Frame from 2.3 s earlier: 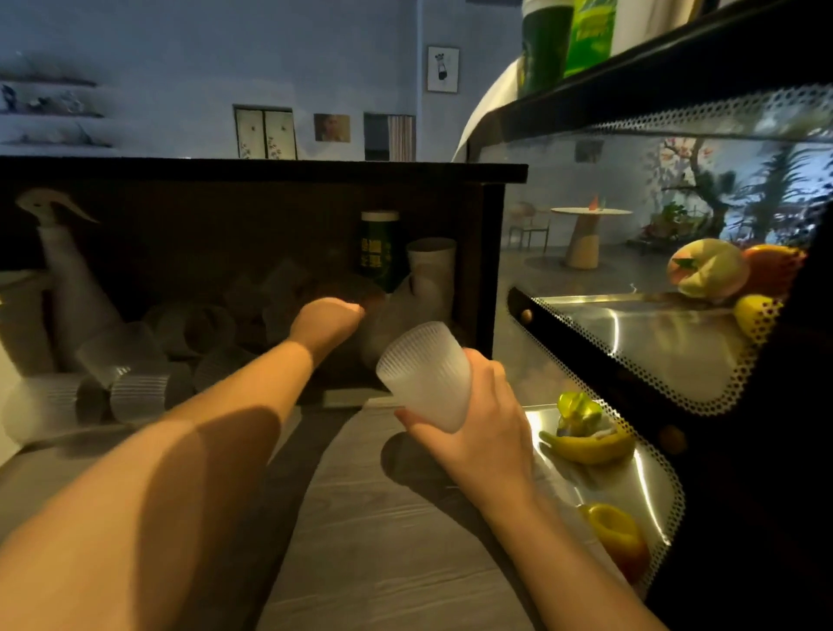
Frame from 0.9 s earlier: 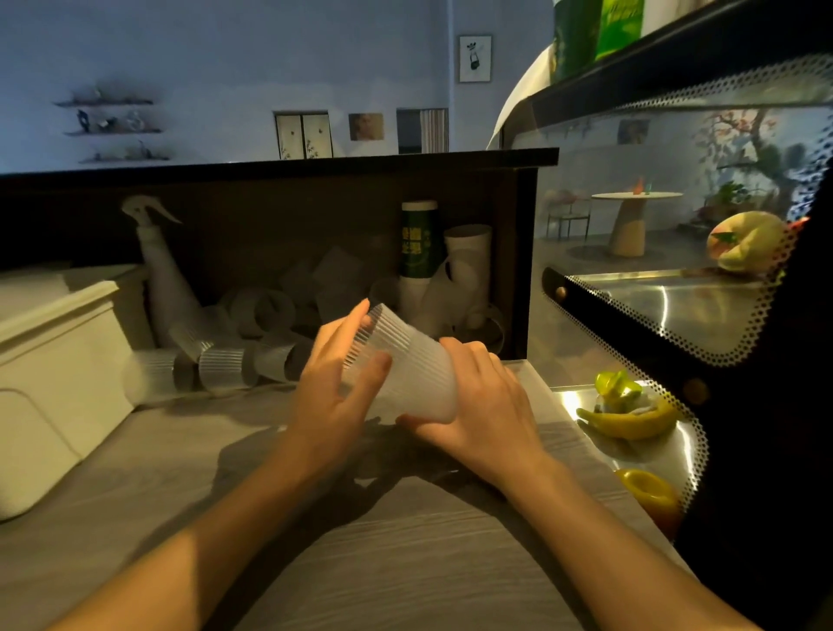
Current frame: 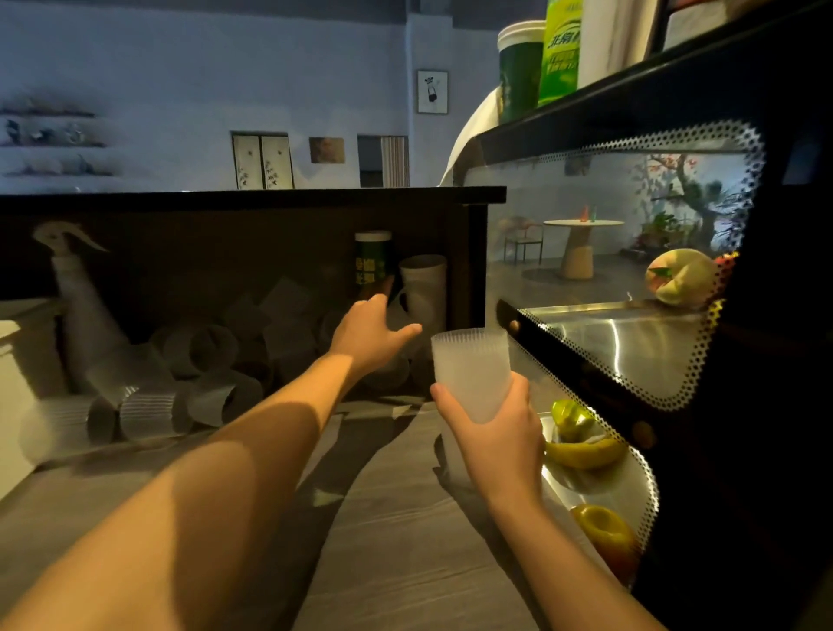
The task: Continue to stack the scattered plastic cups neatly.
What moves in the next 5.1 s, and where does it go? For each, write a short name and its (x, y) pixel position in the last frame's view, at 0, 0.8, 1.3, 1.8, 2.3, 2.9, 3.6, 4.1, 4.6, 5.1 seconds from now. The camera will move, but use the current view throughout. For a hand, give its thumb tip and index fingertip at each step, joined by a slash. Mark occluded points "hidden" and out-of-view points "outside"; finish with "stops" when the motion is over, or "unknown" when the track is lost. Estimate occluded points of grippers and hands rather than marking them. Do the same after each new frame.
tall stack of ribbed plastic cups: (474, 397) (476, 395) (431, 395) (407, 409) (417, 396) (476, 391) (459, 389) (453, 395) (415, 409) (409, 413)
ribbed clear plastic cup: (410, 312) (402, 294) (338, 360) (326, 372) hidden hidden hidden hidden hidden hidden
ribbed clear plastic cup: hidden hidden hidden hidden hidden (400, 359) (337, 356) (301, 377) (321, 368) hidden
left hand: (419, 325)/(387, 302) (413, 300)/(389, 318) (328, 346)/(323, 335) (336, 349)/(347, 310) (368, 356)/(383, 318) (423, 344)/(386, 350) (349, 350)/(319, 330) (283, 366)/(285, 335) (293, 356)/(299, 317) (370, 402)/(377, 341)
right hand: (435, 389)/(493, 371) (438, 385)/(495, 370) (393, 418)/(454, 367) (369, 447)/(421, 374) (386, 433)/(437, 373) (434, 394)/(494, 368) (418, 404)/(481, 366) (415, 419)/(479, 356) (395, 449)/(435, 369) (383, 457)/(425, 372)

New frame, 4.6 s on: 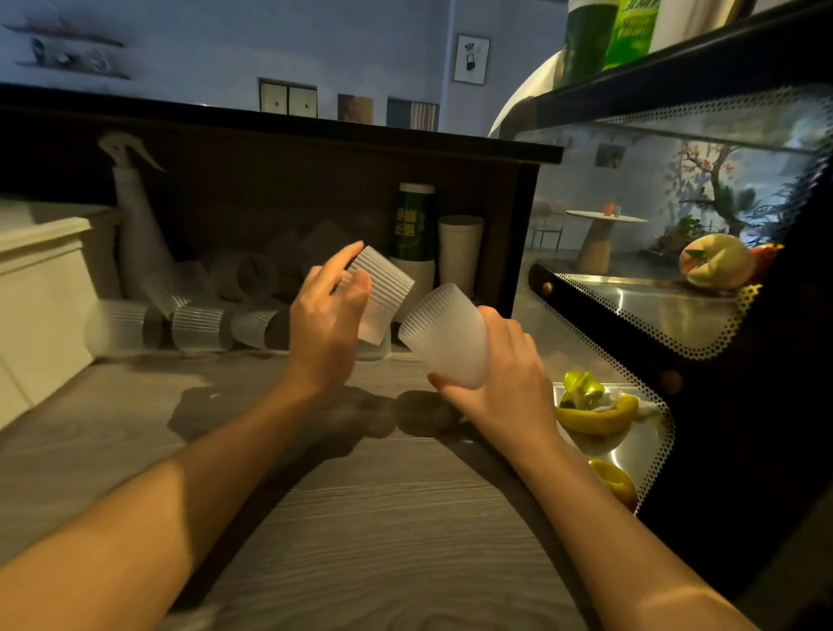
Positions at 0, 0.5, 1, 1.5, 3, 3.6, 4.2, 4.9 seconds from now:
tall stack of ribbed plastic cups: (453, 345) (448, 347) (499, 341) (501, 341) (451, 340) (535, 343) (536, 341) (498, 330)
ribbed clear plastic cup: (374, 343) (374, 343) (374, 343) (357, 314) hidden hidden hidden hidden
ribbed clear plastic cup: hidden hidden (455, 322) (455, 322) (455, 322) (455, 322) (455, 316) (342, 279)
left hand: (357, 274)/(356, 246) (426, 321)/(427, 276) (385, 338)/(329, 319) (365, 312)/(349, 312) (414, 291)/(415, 257) (411, 298)/(411, 330) (465, 303)/(434, 321) (320, 264)/(345, 265)
right hand: (431, 378)/(476, 311) (421, 383)/(467, 312) (463, 344)/(525, 309) (464, 342)/(525, 312) (428, 381)/(473, 310) (504, 326)/(554, 324) (502, 328)/(552, 321) (466, 360)/(525, 299)

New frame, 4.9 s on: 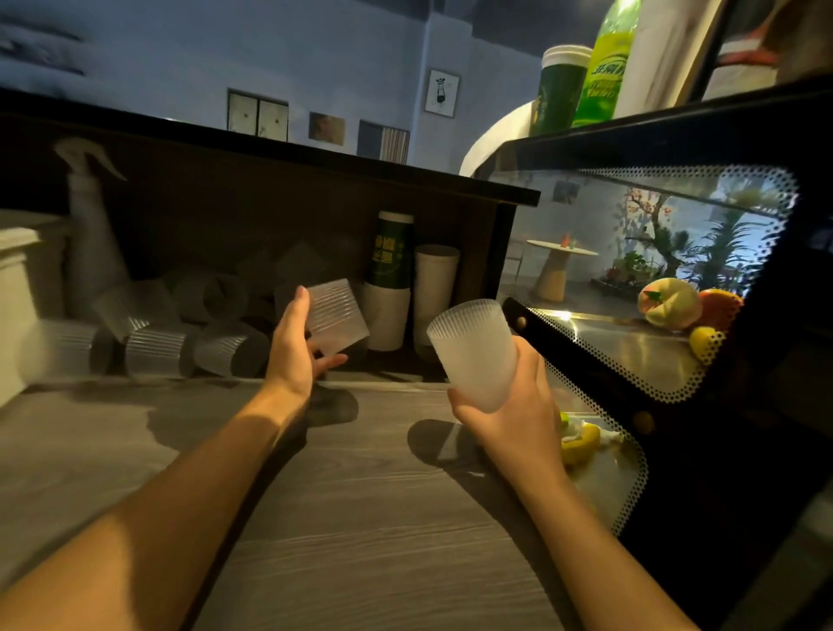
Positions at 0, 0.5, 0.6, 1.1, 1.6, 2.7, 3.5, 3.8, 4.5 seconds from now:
tall stack of ribbed plastic cups: (479, 366) (454, 369) (450, 368) (493, 367) (507, 372) (483, 370) (373, 417) (354, 423) (318, 369)
ribbed clear plastic cup: (333, 316) (424, 307) (426, 306) hidden hidden hidden hidden hidden hidden
ribbed clear plastic cup: hidden hidden hidden hidden (434, 344) (352, 339) (297, 394) hidden hidden
left hand: (299, 291)/(324, 293) (428, 274)/(437, 251) (431, 270)/(436, 243) (414, 276)/(436, 282) (422, 317)/(398, 344) (344, 322)/(332, 324) (299, 355)/(310, 341) (306, 374)/(317, 340) (156, 300)/(91, 292)
right hand: (447, 395)/(505, 335) (424, 399)/(474, 338) (422, 402)/(471, 338) (457, 371)/(510, 339) (481, 359)/(516, 344) (444, 381)/(501, 338) (365, 474)/(385, 377) (337, 478)/(363, 376) (287, 413)/(340, 335)

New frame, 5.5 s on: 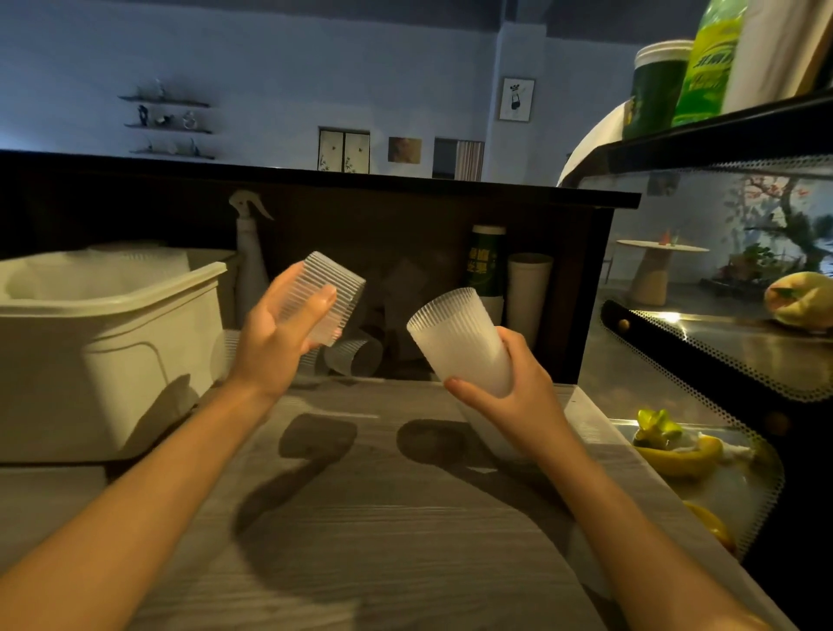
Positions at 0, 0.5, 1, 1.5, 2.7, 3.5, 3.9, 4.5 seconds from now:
tall stack of ribbed plastic cups: (471, 358) (441, 379) (437, 378) (427, 381) (413, 387) (395, 393) (390, 385) (378, 393)
ribbed clear plastic cup: (321, 297) (374, 327) hidden hidden hidden hidden hidden hidden
ribbed clear plastic cup: (307, 362) (307, 362) (307, 362) (307, 362) (302, 348) (329, 350) hidden hidden
left hand: (336, 293)/(322, 264) (379, 335)/(366, 289) (397, 360)/(399, 310) (291, 333)/(272, 353) (313, 351)/(280, 318) (330, 362)/(306, 313) (336, 390)/(328, 326) (287, 375)/(288, 345)
right hand: (447, 383)/(483, 328) (418, 422)/(452, 344) (417, 424)/(452, 348) (413, 425)/(449, 349) (400, 434)/(434, 354) (379, 446)/(414, 360) (372, 441)/(411, 354) (363, 447)/(401, 361)

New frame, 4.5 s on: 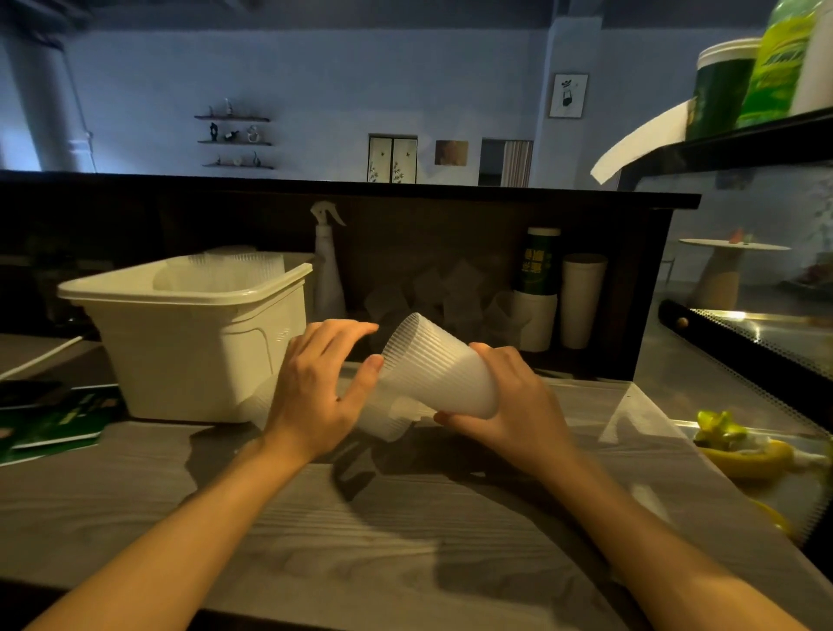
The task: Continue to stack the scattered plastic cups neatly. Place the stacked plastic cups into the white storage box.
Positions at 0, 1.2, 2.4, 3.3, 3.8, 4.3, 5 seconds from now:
tall stack of ribbed plastic cups: (446, 373) (244, 222) (154, 249) (186, 266) hidden hidden hidden
ribbed clear plastic cup: (264, 403) (264, 403) (264, 403) (264, 403) (264, 403) (318, 399) (407, 357)
ribbed clear plastic cup: (387, 412) (387, 412) (387, 412) (387, 412) (387, 412) (397, 384) (438, 386)
left hand: (378, 352)/(375, 330) (156, 263)/(181, 261) (141, 225)/(109, 206) (176, 231)/(149, 210) (269, 345)/(243, 375) (337, 390)/(302, 376) (417, 356)/(394, 330)
right hand: (436, 417)/(467, 347) (205, 233)/(271, 193) (137, 293)/(170, 259) (189, 257)/(214, 254) (322, 326)/(352, 309) (369, 404)/(410, 379) (407, 397)/(437, 354)

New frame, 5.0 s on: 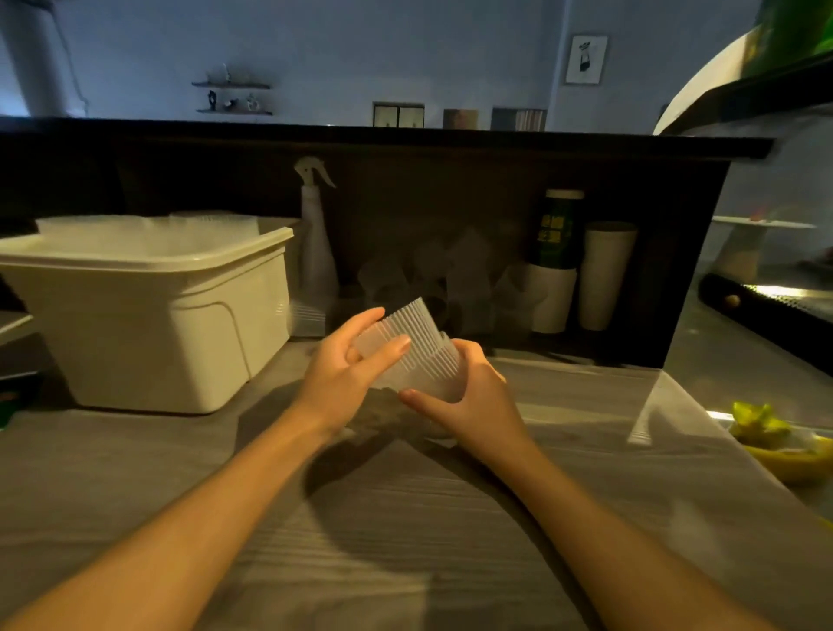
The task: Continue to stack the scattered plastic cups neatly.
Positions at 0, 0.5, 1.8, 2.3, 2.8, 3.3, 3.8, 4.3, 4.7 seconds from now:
ribbed clear plastic cup: (439, 375) (443, 373) (466, 367) (441, 379) (433, 383) (489, 352) (499, 353) (494, 354) (462, 362)
ribbed clear plastic cup: (308, 319) (308, 319) (363, 333) (405, 344) hidden hidden hidden hidden hidden
ribbed clear plastic cup: (383, 281) (383, 281) (383, 281) (383, 281) (383, 281) (383, 281) (370, 281) (408, 291) (427, 318)
left hand: (413, 339)/(387, 307) (404, 332)/(398, 316) (379, 322)/(350, 296) (430, 323)/(404, 311) (450, 329)/(447, 299) (399, 291)/(378, 284) (373, 290)/(343, 285) (420, 291)/(384, 260) (451, 325)/(408, 272)
right hand: (400, 389)/(437, 337) (415, 389)/(455, 340) (436, 379)/(484, 344) (414, 410)/(446, 337) (412, 412)/(437, 339) (454, 367)/(504, 336) (465, 359)/(511, 339) (460, 361)/(505, 340) (433, 387)/(478, 332)

